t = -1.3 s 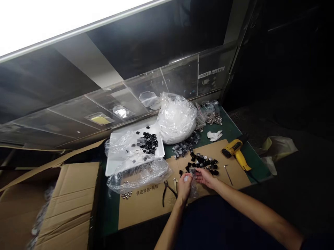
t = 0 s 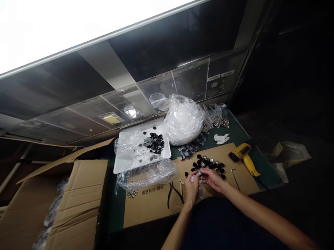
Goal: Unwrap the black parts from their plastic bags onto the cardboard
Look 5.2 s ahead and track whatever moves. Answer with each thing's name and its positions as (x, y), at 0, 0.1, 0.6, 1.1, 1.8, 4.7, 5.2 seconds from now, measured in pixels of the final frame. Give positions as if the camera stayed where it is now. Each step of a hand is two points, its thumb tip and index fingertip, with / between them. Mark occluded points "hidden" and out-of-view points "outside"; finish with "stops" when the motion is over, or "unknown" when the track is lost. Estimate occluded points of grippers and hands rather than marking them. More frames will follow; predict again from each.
bunch of crumpled clear plastic bags: (197, 186) (197, 187) (197, 191) (197, 196) (195, 197) (199, 190) (196, 198)
small wad of clear plastic bags: hidden hidden hidden hidden hidden (210, 189) (213, 182)
left hand: (198, 174)/(198, 173) (199, 175)/(198, 175) (195, 178)/(196, 180) (197, 179)/(198, 180) (196, 187)/(194, 183) (200, 176)/(200, 176) (197, 186)/(192, 182)
right hand: (201, 171)/(201, 170) (201, 172)/(200, 171) (201, 172)/(201, 171) (202, 174)/(202, 173) (206, 169)/(205, 170) (201, 179)/(199, 178) (202, 145)/(203, 139)

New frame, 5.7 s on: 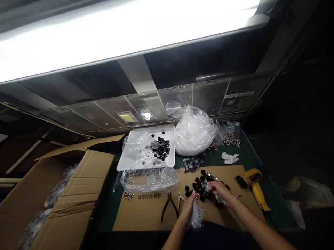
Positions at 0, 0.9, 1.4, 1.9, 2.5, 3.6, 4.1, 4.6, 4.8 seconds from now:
bunch of crumpled clear plastic bags: (196, 216) (198, 210) (197, 202) (197, 230) (201, 218) (197, 225) (197, 219) (197, 214) (197, 212)
small wad of clear plastic bags: (220, 197) (222, 213) (224, 212) (224, 210) (223, 208) (217, 226) (216, 224) (219, 217) (225, 219)
small black part: (207, 187) (207, 196) (204, 187) hidden hidden hidden hidden hidden hidden
small black part: hidden hidden hidden (209, 150) (207, 195) (200, 204) (199, 203) (203, 199) (205, 195)
left hand: (195, 193)/(199, 195) (197, 194)/(196, 195) (198, 187)/(196, 188) (195, 211)/(192, 221) (204, 199)/(203, 194) (197, 202)/(200, 207) unknown
right hand: (210, 186)/(209, 187) (215, 196)/(218, 201) (217, 192)/(217, 197) (209, 150)/(210, 149) (211, 188)/(211, 191) (203, 205)/(202, 202) (203, 203)/(203, 205) (213, 194)/(213, 196) (217, 195)/(216, 197)

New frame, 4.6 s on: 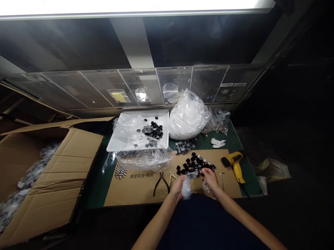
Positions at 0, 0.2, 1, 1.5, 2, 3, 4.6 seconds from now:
bunch of crumpled clear plastic bags: (187, 186) (187, 184) (188, 172) (187, 192) (187, 183) (185, 191) (184, 195)
small wad of clear plastic bags: (206, 187) (210, 188) (208, 177) (204, 178) (200, 179) (205, 183) hidden
small black part: hidden hidden hidden (193, 144) (191, 165) (192, 174) hidden
right hand: (202, 169)/(202, 172) (205, 170)/(205, 173) (204, 163)/(202, 164) (192, 144)/(194, 144) (190, 167)/(192, 163) (197, 167)/(197, 166) unknown

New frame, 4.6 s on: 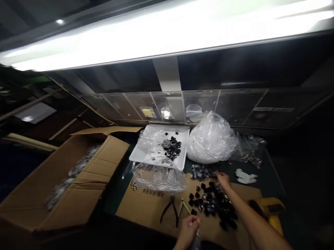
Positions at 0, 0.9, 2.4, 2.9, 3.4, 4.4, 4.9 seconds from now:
bunch of crumpled clear plastic bags: (195, 238) (201, 235) (205, 222) (207, 227) (210, 233) (185, 231) (198, 227)
small wad of clear plastic bags: hidden (226, 242) hidden hidden outside (211, 246) (217, 241)
small black part: hidden hidden hidden (217, 170) (218, 213) (207, 216) (207, 211)
left hand: (201, 218)/(200, 222) (206, 215)/(205, 215) (205, 208)/(202, 203) unknown

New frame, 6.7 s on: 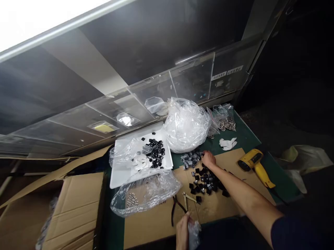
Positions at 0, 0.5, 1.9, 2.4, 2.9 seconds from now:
bunch of crumpled clear plastic bags: (197, 213) (201, 225) (199, 226) (207, 218) (207, 210)
small wad of clear plastic bags: (222, 216) (221, 228) (219, 227) (218, 217) (219, 214)
small black part: (201, 155) (203, 203) (202, 205) (205, 198) (206, 193)
right hand: (202, 157)/(202, 155) (204, 207)/(205, 205) (206, 204)/(206, 206) (208, 198)/(207, 195) (210, 195)/(208, 195)

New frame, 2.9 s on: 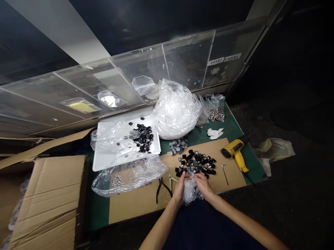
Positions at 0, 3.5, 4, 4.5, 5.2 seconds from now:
small wad of clear plastic bags: (199, 194) hidden hidden (188, 190) (190, 175)
small black part: hidden hidden hidden (185, 190) (187, 168)

